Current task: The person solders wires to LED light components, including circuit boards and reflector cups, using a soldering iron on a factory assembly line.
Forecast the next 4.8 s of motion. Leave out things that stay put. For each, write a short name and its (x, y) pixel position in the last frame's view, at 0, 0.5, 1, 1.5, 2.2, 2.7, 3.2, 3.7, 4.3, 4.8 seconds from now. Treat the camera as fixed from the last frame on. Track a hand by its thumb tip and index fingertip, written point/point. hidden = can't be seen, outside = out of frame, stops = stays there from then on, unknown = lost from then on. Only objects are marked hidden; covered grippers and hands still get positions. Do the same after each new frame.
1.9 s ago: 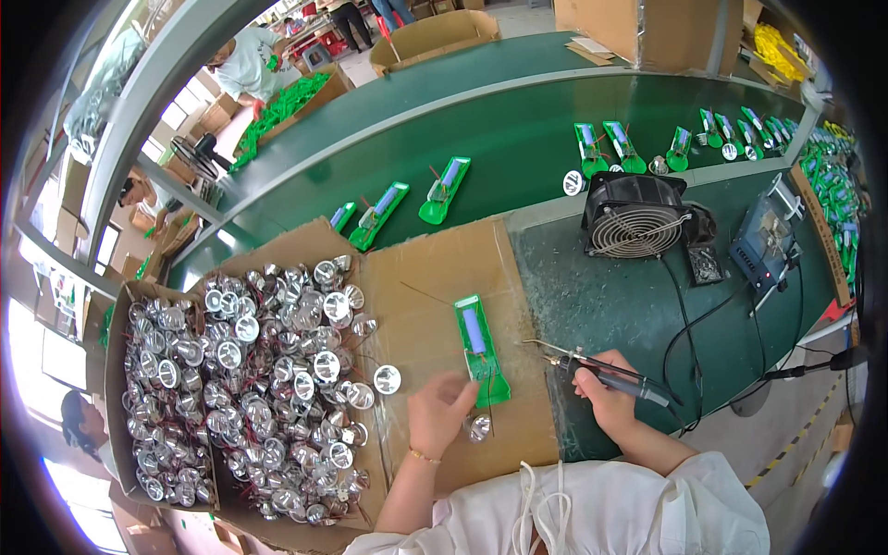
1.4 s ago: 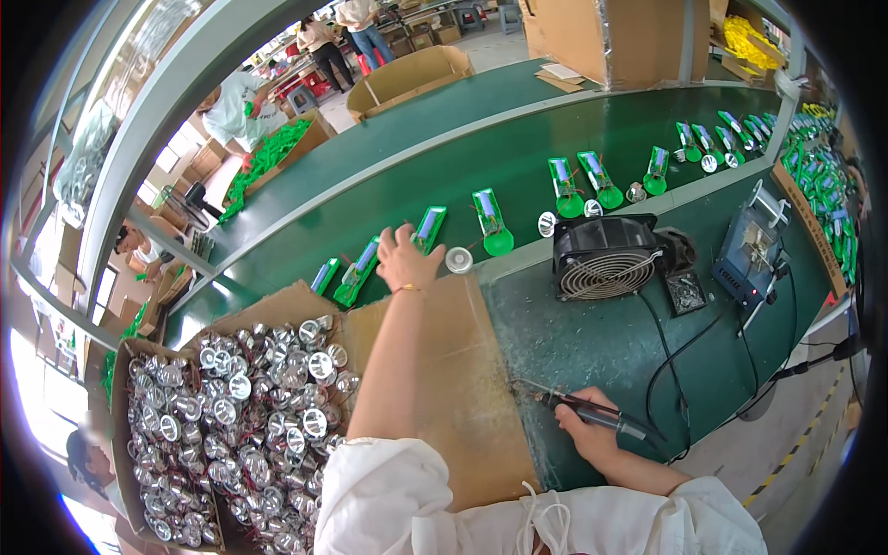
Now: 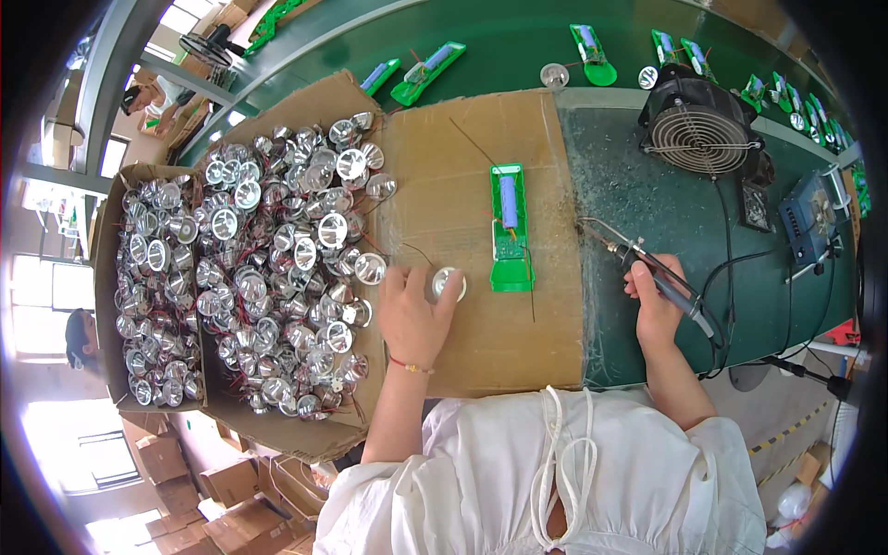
soldering iron: (663, 282) (663, 289) (617, 306) (613, 304) (616, 306) (652, 302) (651, 293) (622, 301) (611, 300) (619, 297)
silver reflector cup with wires: (448, 284) (462, 281) (493, 313) stops
left hand: (455, 273)/(431, 266) (461, 254)/(456, 251) (503, 272)/(494, 274) stops
right hand: (638, 260)/(640, 259) (637, 266)/(640, 265) (583, 294)/(593, 288) (584, 292)/(593, 287) (582, 296)/(591, 289) (625, 289)/(637, 274) (625, 277)/(631, 273) (589, 292)/(600, 287) (578, 287)/(589, 283) (590, 284)/(597, 280)

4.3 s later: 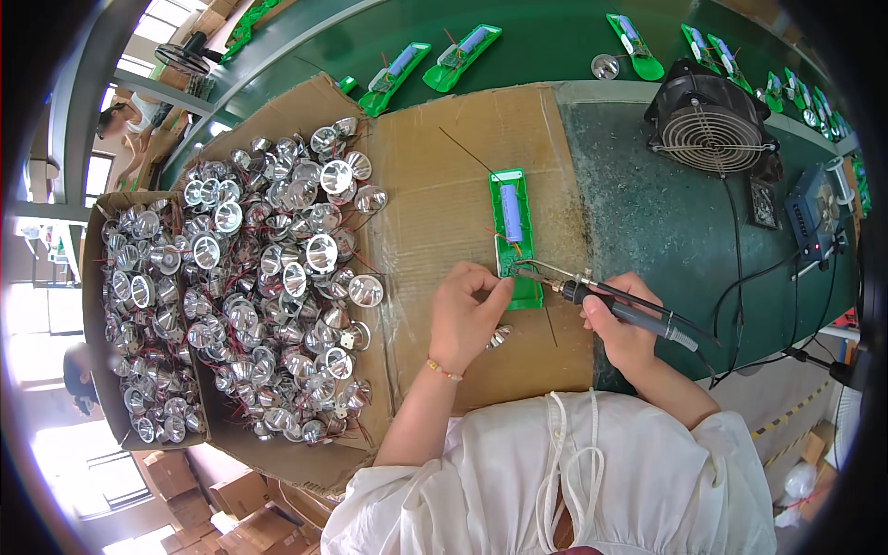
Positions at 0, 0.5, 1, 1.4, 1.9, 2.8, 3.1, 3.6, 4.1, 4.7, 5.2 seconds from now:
soldering iron: (622, 309) (630, 307) (672, 289) (659, 290) (661, 282) (671, 281) (677, 285) (645, 313) (615, 319) (628, 314) (631, 316)
green lamp housing with battery: (515, 239) (515, 239) (548, 190) (604, 38) stops
green lamp housing with battery: (462, 57) (462, 57) (462, 57) (490, 42) (501, 241) stops
silver reflector cup with wires: (498, 336) (500, 335) (554, 283) (583, 75) stops
silver reflector cup with wires: hidden hidden hidden hidden hidden hidden (369, 257) (473, 331) (496, 321) stops
silver reflector cup with wires: hidden hidden hidden hidden hidden (370, 233) (452, 245) stops
left hand: (506, 281)/(498, 289) (506, 280)/(496, 288) (517, 235)/(508, 239) (485, 62)/(475, 35) (443, 212)/(397, 177) (368, 257)/(359, 256) (362, 253)/(348, 244) (464, 285)/(454, 278) (495, 280)/(481, 281) (497, 278)/(483, 280) (479, 322)/(479, 306)
right hand: (587, 297)/(598, 292) (600, 294)/(607, 289) (649, 273)/(654, 273) (629, 270)/(636, 270) (632, 263)/(640, 264) (646, 262)/(651, 262) (651, 264)/(655, 264) (621, 302)/(628, 292) (580, 314)/(593, 302) (593, 307)/(602, 297) (595, 307)/(604, 297)

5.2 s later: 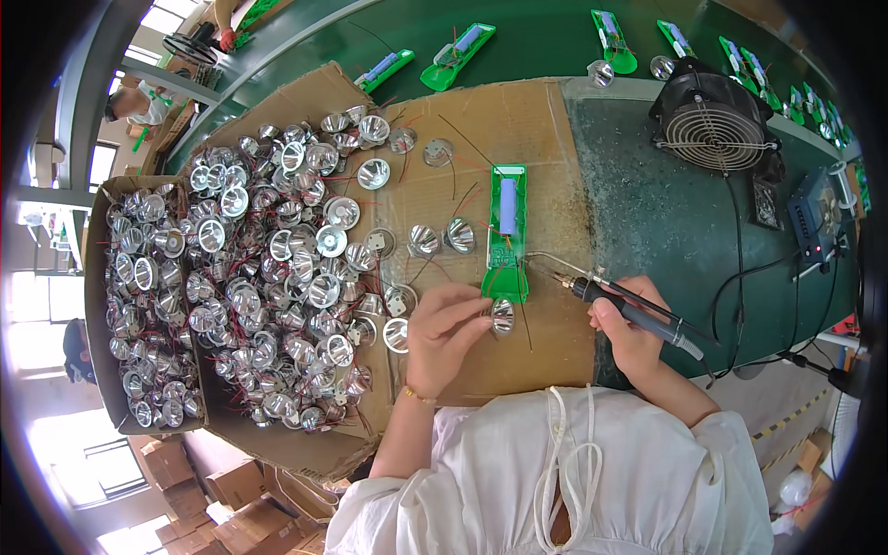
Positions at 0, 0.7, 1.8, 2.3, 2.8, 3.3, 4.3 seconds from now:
soldering iron: (633, 309) (618, 308) (615, 303) (627, 300) (678, 301) (668, 294) (674, 289)
green lamp housing with battery: (506, 232) (506, 232) (506, 232) (506, 232) (533, 213) (628, 41) (628, 41)
green lamp housing with battery: (458, 55) (458, 55) (458, 55) (458, 55) (458, 55) (504, 40) (531, 228)
silver reflector cup with wires: (501, 318) (487, 314) (506, 318) (501, 320) (541, 310) (584, 46) (584, 46)
silver reflector cup with wires: (459, 234) (459, 234) (459, 234) (459, 234) (459, 234) (453, 240) (440, 250)
left hand: (482, 312)/(483, 295) (490, 274)/(485, 278) (493, 272)/(487, 278) (492, 270)/(486, 276) (508, 250)/(502, 253) (490, 75)/(459, 62) (445, 202)/(433, 207)
right hand: (598, 299)/(607, 290) (582, 297)/(592, 290) (578, 294)/(588, 288) (594, 289)/(602, 281) (649, 281)/(654, 278) (632, 273)/(641, 269) (649, 269)/(654, 267)

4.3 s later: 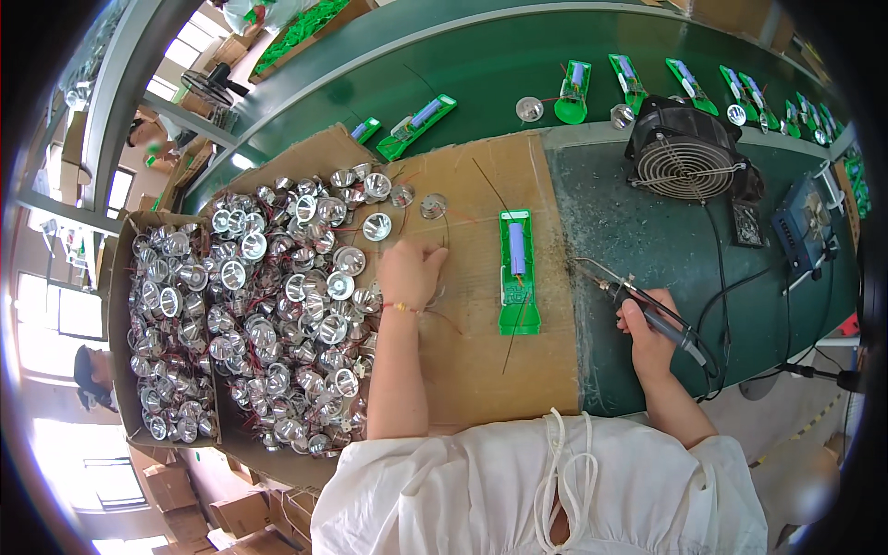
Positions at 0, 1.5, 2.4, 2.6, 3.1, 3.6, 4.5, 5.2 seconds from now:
soldering iron: (655, 316) (627, 335) (636, 337) (642, 332) (651, 327) (650, 324) (656, 322) (630, 339)
silver reflector cup with wires: (436, 291) hidden hidden (502, 336) (540, 139) stops
silver reflector cup with wires: (433, 205) (433, 205) (433, 205) (433, 205) (433, 205) (433, 205) hidden (495, 339)
left hand: (441, 248)/(431, 253) (503, 304)/(497, 307) (515, 304)/(506, 308) (513, 300)/(503, 303) (496, 131)/(478, 125) (447, 142)/(431, 120) (446, 216)/(446, 214) (503, 306)/(499, 306)
right hand: (629, 299)/(635, 298) (596, 324)/(603, 318) (604, 324)/(613, 318) (611, 319)/(619, 314) (616, 308)/(625, 307) (615, 304)/(623, 303) (619, 304)/(627, 303) (598, 330)/(607, 318)

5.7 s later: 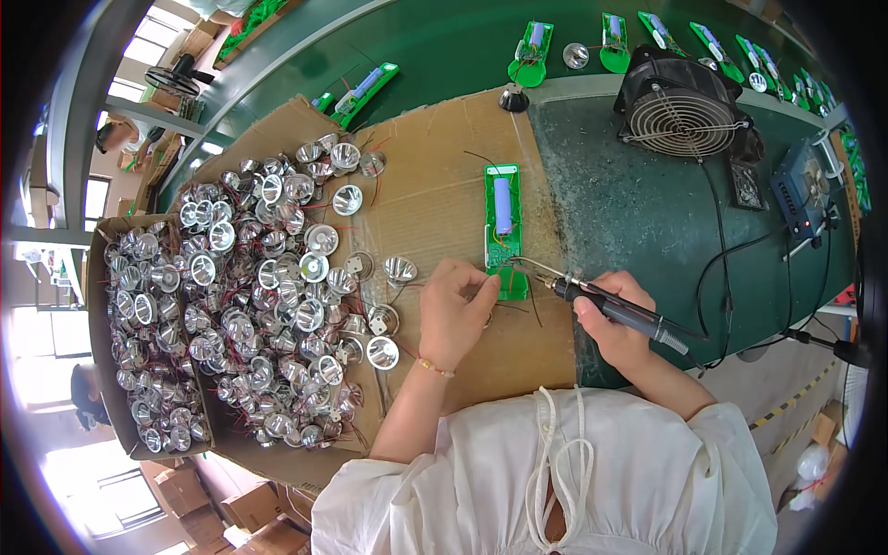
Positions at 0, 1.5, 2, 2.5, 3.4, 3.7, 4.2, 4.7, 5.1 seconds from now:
soldering iron: (617, 309) (611, 297) (623, 299) (657, 287) (647, 280) (653, 283) (645, 291) (598, 298) (582, 288)
green lamp housing with battery: (505, 230) (505, 230) (505, 230) (504, 228) (501, 36) stops
green lamp housing with battery: (364, 90) (364, 90) (364, 90) (364, 90) (438, 151) (474, 228) stops
silver reflector cup with wires: (487, 321) (487, 316) (485, 316) (494, 325) (464, 78) stops
silver reflector cup with wires: (400, 271) (400, 271) (400, 271) (400, 271) hidden hidden hidden hidden (462, 317)
left hand: (494, 279)/(488, 282) (489, 274)/(481, 277) (487, 274)/(479, 277) (487, 277)/(476, 276) (441, 183)/(429, 196) (421, 294)/(425, 271) (426, 277)/(422, 279) (463, 274)/(457, 278) (464, 269)/(457, 277)
right hand: (578, 298)/(588, 290) (573, 288)/(583, 283) (591, 289)/(600, 281) (623, 268)/(631, 265) (608, 262)/(617, 261) (612, 263)/(618, 262) (613, 275)/(619, 273) (553, 291)/(565, 283) (540, 277)/(552, 275)

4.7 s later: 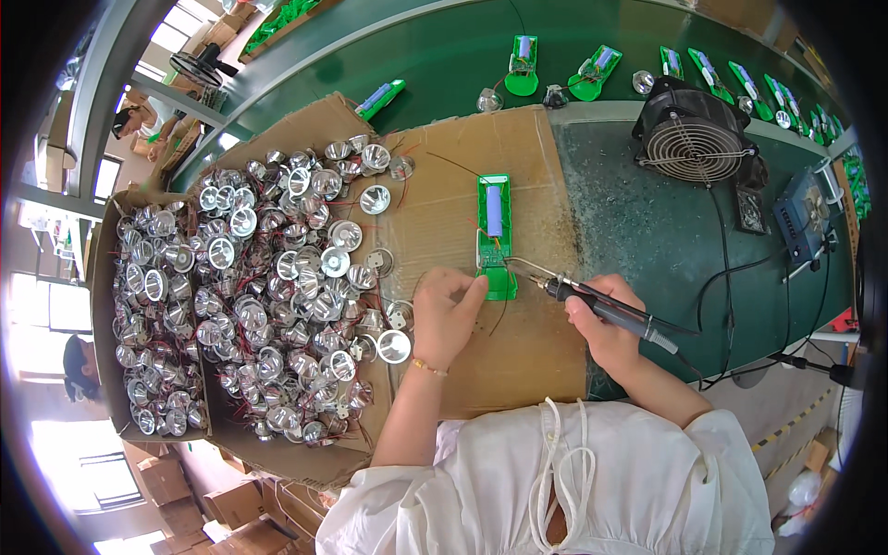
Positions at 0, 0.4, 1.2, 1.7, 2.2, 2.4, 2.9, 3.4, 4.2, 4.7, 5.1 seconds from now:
soldering iron: (610, 308) (595, 298) (609, 303) (603, 306) (621, 301) (636, 304) (635, 297) (630, 296) (663, 285) (654, 290) (652, 291)
green lamp housing with battery: (379, 99) (379, 99) (379, 99) (379, 99) (379, 99) (379, 99) (379, 99) (406, 72) (519, 257) stops
silver reflector cup with wires: hidden (478, 321) hidden hidden hidden (472, 101) stops
silver reflector cup with wires: (401, 166) (401, 166) (401, 166) (401, 166) (401, 166) (401, 166) (401, 166) (401, 166) (401, 166) (402, 169) (421, 214)
left hand: (482, 280)/(475, 284) (483, 275)/(475, 284) (476, 268)/(473, 270) (489, 273)/(482, 278) (487, 270)/(479, 275) (479, 273)/(475, 277) (448, 93)/(429, 78) (414, 82)/(416, 60) (520, 237)/(490, 197) (398, 178)/(401, 160) (422, 199)/(417, 197)
right hand: (569, 300)/(580, 293) (557, 286)/(567, 284) (573, 291)/(582, 287) (564, 293)/(575, 291) (588, 289)/(595, 285) (603, 288)/(610, 285) (602, 280)/(610, 280) (598, 284)/(606, 283) (633, 262)/(636, 264) (622, 268)/(627, 269) (622, 269)/(625, 270)

